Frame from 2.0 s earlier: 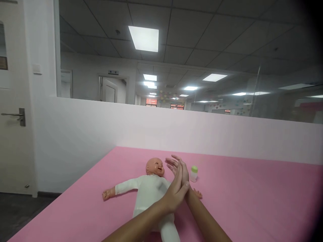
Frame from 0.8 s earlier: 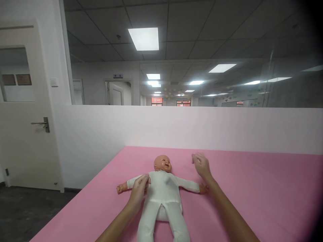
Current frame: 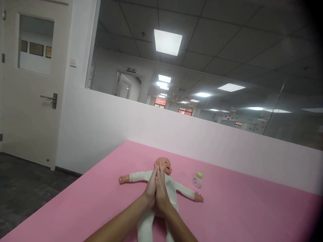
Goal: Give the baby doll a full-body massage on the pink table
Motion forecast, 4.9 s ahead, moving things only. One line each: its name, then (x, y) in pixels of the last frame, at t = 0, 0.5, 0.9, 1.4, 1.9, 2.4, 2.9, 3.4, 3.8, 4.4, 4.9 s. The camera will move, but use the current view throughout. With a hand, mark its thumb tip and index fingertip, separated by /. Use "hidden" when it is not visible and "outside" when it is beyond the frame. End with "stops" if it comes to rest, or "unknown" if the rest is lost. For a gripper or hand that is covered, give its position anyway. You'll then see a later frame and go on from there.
baby doll in white bodysuit: (163, 191) (163, 191) (163, 191) (166, 190) (164, 190) (164, 191) (165, 192) (169, 191) (168, 189) (166, 190) (165, 190)
left hand: (161, 176)/(169, 169) (158, 175)/(162, 180) (158, 175)/(157, 189) (165, 180)/(168, 176) (166, 187)/(167, 175) (163, 187)/(163, 175) (162, 186)/(166, 186) (165, 185)/(170, 183) (166, 185)/(169, 182) (166, 187)/(166, 181) (167, 191)/(169, 180)

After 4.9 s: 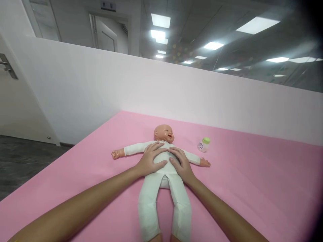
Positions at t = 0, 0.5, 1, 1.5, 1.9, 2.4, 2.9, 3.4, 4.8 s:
left hand: (166, 161)/(169, 150) (164, 156)/(167, 157) (165, 158)/(169, 154) (162, 157)/(167, 154) (161, 156)/(166, 152) (164, 159)/(169, 152) (164, 158)/(168, 153) (165, 160)/(169, 153) (166, 155)/(169, 150)

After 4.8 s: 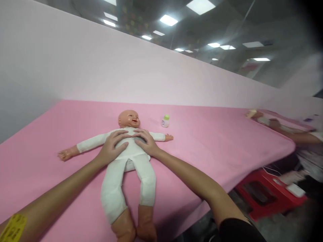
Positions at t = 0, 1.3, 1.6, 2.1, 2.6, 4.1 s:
baby doll in white bodysuit: (129, 145) (128, 150) (128, 150) (128, 152) stops
left hand: (127, 144)/(131, 138) (125, 149)/(128, 143) (124, 150)/(128, 144) (125, 151)/(129, 144) (128, 153)/(130, 145) (128, 156)/(130, 146)
right hand: (134, 142)/(132, 139) (136, 144)/(133, 139) (137, 142)/(135, 138) (133, 151)/(131, 142) (132, 156)/(129, 145) (133, 154)/(129, 146)

